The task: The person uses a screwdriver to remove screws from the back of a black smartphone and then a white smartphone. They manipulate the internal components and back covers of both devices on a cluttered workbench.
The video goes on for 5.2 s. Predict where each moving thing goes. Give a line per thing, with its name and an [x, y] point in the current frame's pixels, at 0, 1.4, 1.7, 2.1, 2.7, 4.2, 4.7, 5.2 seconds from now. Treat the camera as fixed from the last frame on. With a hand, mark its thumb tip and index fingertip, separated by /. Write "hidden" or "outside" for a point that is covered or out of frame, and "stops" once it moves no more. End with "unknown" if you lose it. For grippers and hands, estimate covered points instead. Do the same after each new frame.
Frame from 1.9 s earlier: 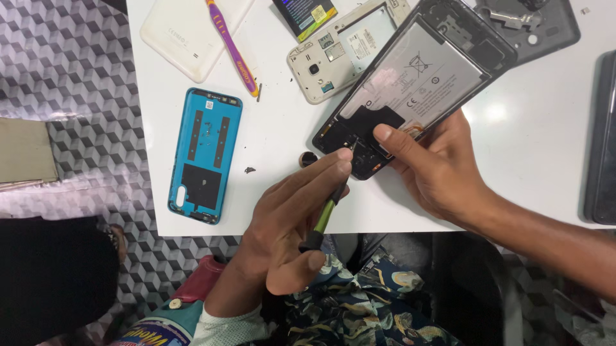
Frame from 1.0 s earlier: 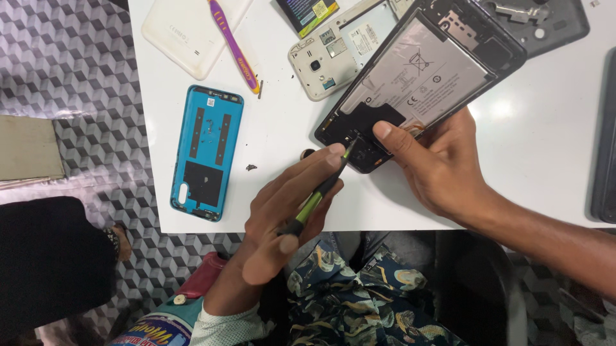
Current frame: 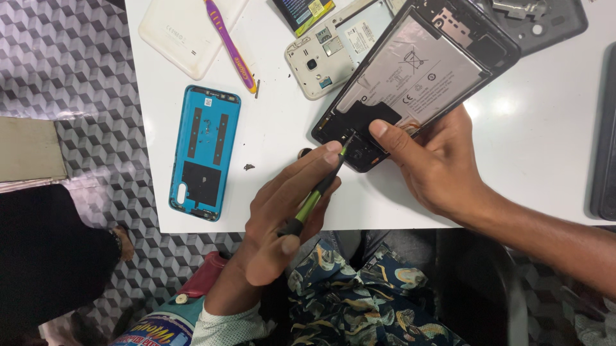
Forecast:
black smartphone with exposed battery: [415, 78] [408, 86] [401, 87] [401, 89] [404, 87] [404, 82] stops
green and black screwdriver: [317, 192] [268, 164] [281, 166] [283, 168] [291, 166] [280, 158] [279, 167] [274, 161]
left hand: [289, 221]/[325, 160] [289, 167]/[220, 166] [271, 170]/[290, 142] [254, 179]/[293, 146] [280, 180]/[300, 148] [315, 155]/[234, 184] [318, 159]/[238, 179] [314, 156]/[242, 165]
right hand: [378, 130]/[374, 105] [382, 136]/[387, 97] [378, 133]/[392, 88] [377, 134]/[390, 90] [379, 134]/[395, 87] [380, 132]/[395, 83] stops

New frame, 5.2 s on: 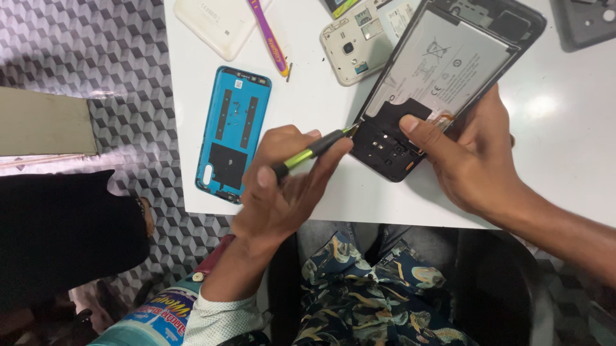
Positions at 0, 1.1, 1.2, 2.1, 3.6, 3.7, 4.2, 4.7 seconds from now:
green and black screwdriver: [314, 150] [338, 152] [335, 161] [328, 150] [327, 153] [320, 146] [330, 142] [301, 148]
left hand: [348, 150]/[290, 150] [357, 156]/[303, 184] [354, 160]/[308, 192] [355, 144]/[320, 137] [356, 147]/[290, 175] [352, 138]/[282, 147] [349, 149]/[283, 166] [337, 142]/[235, 158]

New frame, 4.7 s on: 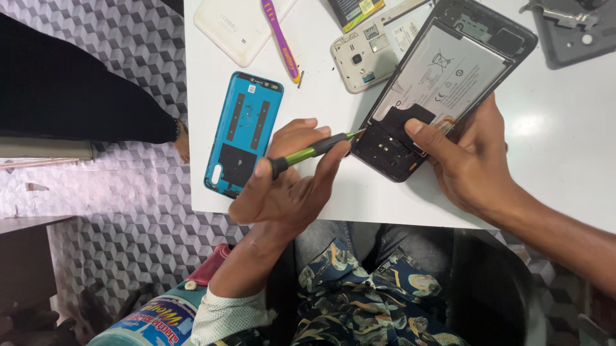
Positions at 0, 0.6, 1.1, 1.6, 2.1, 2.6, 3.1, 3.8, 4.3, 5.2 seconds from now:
green and black screwdriver: [316, 149] [325, 147] [331, 149] [330, 152] [331, 148] [333, 144] [324, 142] [333, 133] [286, 144] [355, 161]
left hand: [346, 146]/[259, 153] [350, 148]/[284, 143] [352, 153]/[297, 159] [353, 156]/[296, 161] [349, 151]/[296, 152] [338, 145]/[303, 147] [337, 134]/[277, 151] [350, 142]/[314, 141] [308, 147]/[237, 145] [365, 160]/[320, 175]

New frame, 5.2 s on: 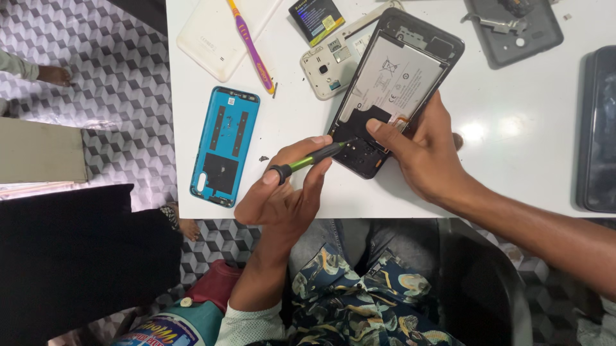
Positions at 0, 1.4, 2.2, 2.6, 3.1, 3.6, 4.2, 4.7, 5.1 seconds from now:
green and black screwdriver: [314, 158] [316, 156] [321, 156] [321, 157] [323, 162] [328, 163] [323, 156] [306, 166] [296, 149]
left hand: [326, 158]/[280, 170] [324, 162]/[282, 163] [336, 160]/[288, 169] [335, 162]/[286, 168] [333, 172]/[327, 139] [339, 170]/[299, 165] [342, 165]/[295, 177] [327, 164]/[314, 141] [312, 152]/[261, 146]
right hand: [375, 127]/[391, 88] [376, 128]/[392, 87] [378, 129]/[395, 90] [379, 129]/[397, 90] [378, 131]/[396, 91] [377, 129]/[394, 92] [378, 127]/[397, 89] [374, 128]/[393, 90] [384, 123]/[399, 77]

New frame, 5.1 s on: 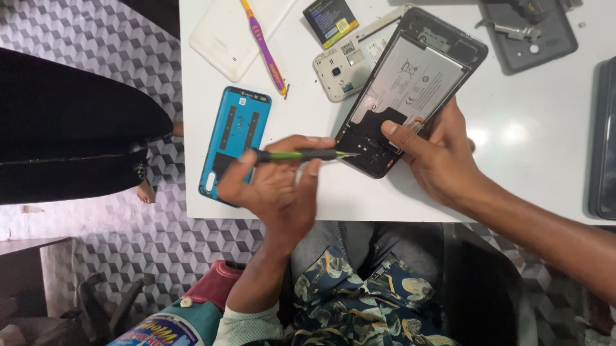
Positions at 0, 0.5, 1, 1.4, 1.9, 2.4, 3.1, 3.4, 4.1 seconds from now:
green and black screwdriver: [303, 155] [339, 158] [285, 146] [300, 141] [306, 142] [320, 146] [316, 144] [316, 138] [313, 137]
left hand: [319, 157]/[269, 151] [349, 158]/[307, 173] [302, 145]/[246, 157] [315, 141]/[262, 147] [315, 146]/[278, 158] [330, 148]/[296, 162] [334, 140]/[288, 146] [332, 141]/[295, 148] [326, 143]/[287, 155]

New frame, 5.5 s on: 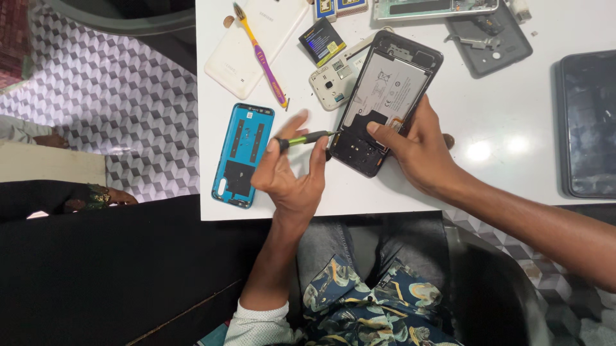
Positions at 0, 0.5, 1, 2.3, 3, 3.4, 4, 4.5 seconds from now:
black smartphone with exposed battery: [385, 103] [397, 96] [403, 83] [375, 95] [377, 94] [380, 91] [348, 136] [346, 110]
green and black screwdriver: [307, 139] [275, 129] [309, 142] [287, 122] [284, 121] [286, 120] [286, 139] [281, 109]
left hand: [323, 140]/[285, 147] [285, 135]/[231, 112] [339, 143]/[343, 126] [301, 114]/[314, 101] [301, 113]/[316, 104] [303, 111]/[316, 102] [266, 109]/[301, 95] [305, 104]/[303, 89]
right hand: [373, 128]/[388, 90] [385, 122]/[396, 80] [403, 92]/[403, 67] [431, 96]/[427, 75] [436, 92]/[431, 69] [436, 95]/[439, 66] [382, 174]/[368, 179] [404, 178]/[414, 115]

